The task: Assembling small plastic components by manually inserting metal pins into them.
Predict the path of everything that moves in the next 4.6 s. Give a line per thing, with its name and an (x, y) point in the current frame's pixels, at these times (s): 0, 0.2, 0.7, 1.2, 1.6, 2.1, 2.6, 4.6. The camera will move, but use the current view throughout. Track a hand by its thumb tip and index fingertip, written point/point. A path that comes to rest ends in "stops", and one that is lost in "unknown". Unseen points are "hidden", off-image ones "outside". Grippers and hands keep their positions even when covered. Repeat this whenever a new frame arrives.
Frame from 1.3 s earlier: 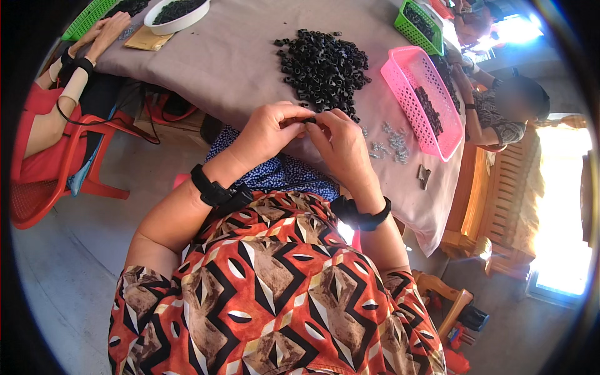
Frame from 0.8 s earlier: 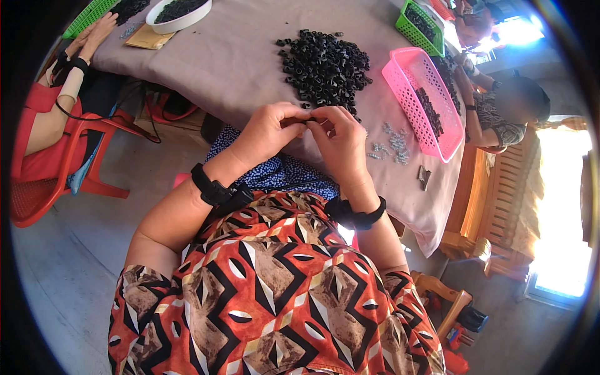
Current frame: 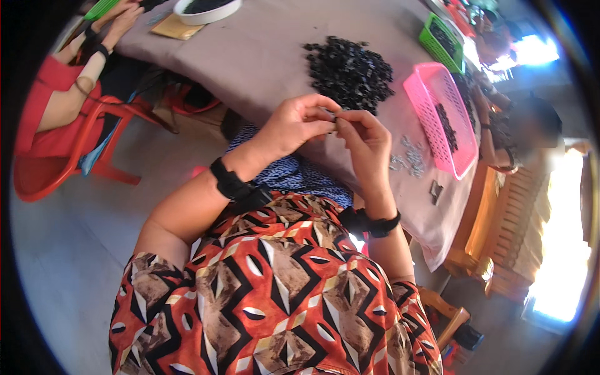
left hand: (333, 126)/(340, 112) (337, 127)/(343, 114) (332, 120)/(340, 103) (334, 127)/(334, 121) (331, 116)/(338, 121) (328, 113)/(334, 123) (332, 123)/(333, 135) (329, 119)/(330, 115)
right hand: (339, 123)/(338, 118) (343, 122)/(342, 118) (326, 133)/(337, 112) (332, 132)/(336, 112) (324, 129)/(331, 109) (319, 129)/(328, 110) (322, 134)/(334, 123) (389, 144)/(392, 145)

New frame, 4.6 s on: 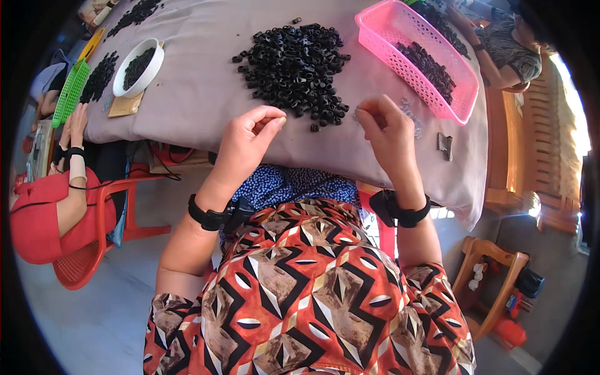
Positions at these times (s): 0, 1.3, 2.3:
small black plastic clip: hidden (292, 120) (299, 131)
small metal pin: hidden (314, 118) (306, 128)
left hand: (282, 122)/(285, 116) (286, 128)/(290, 114) (292, 137)/(296, 127)
right hand: (360, 116)/(364, 115) (324, 122)/(320, 114) (315, 130)/(313, 124)

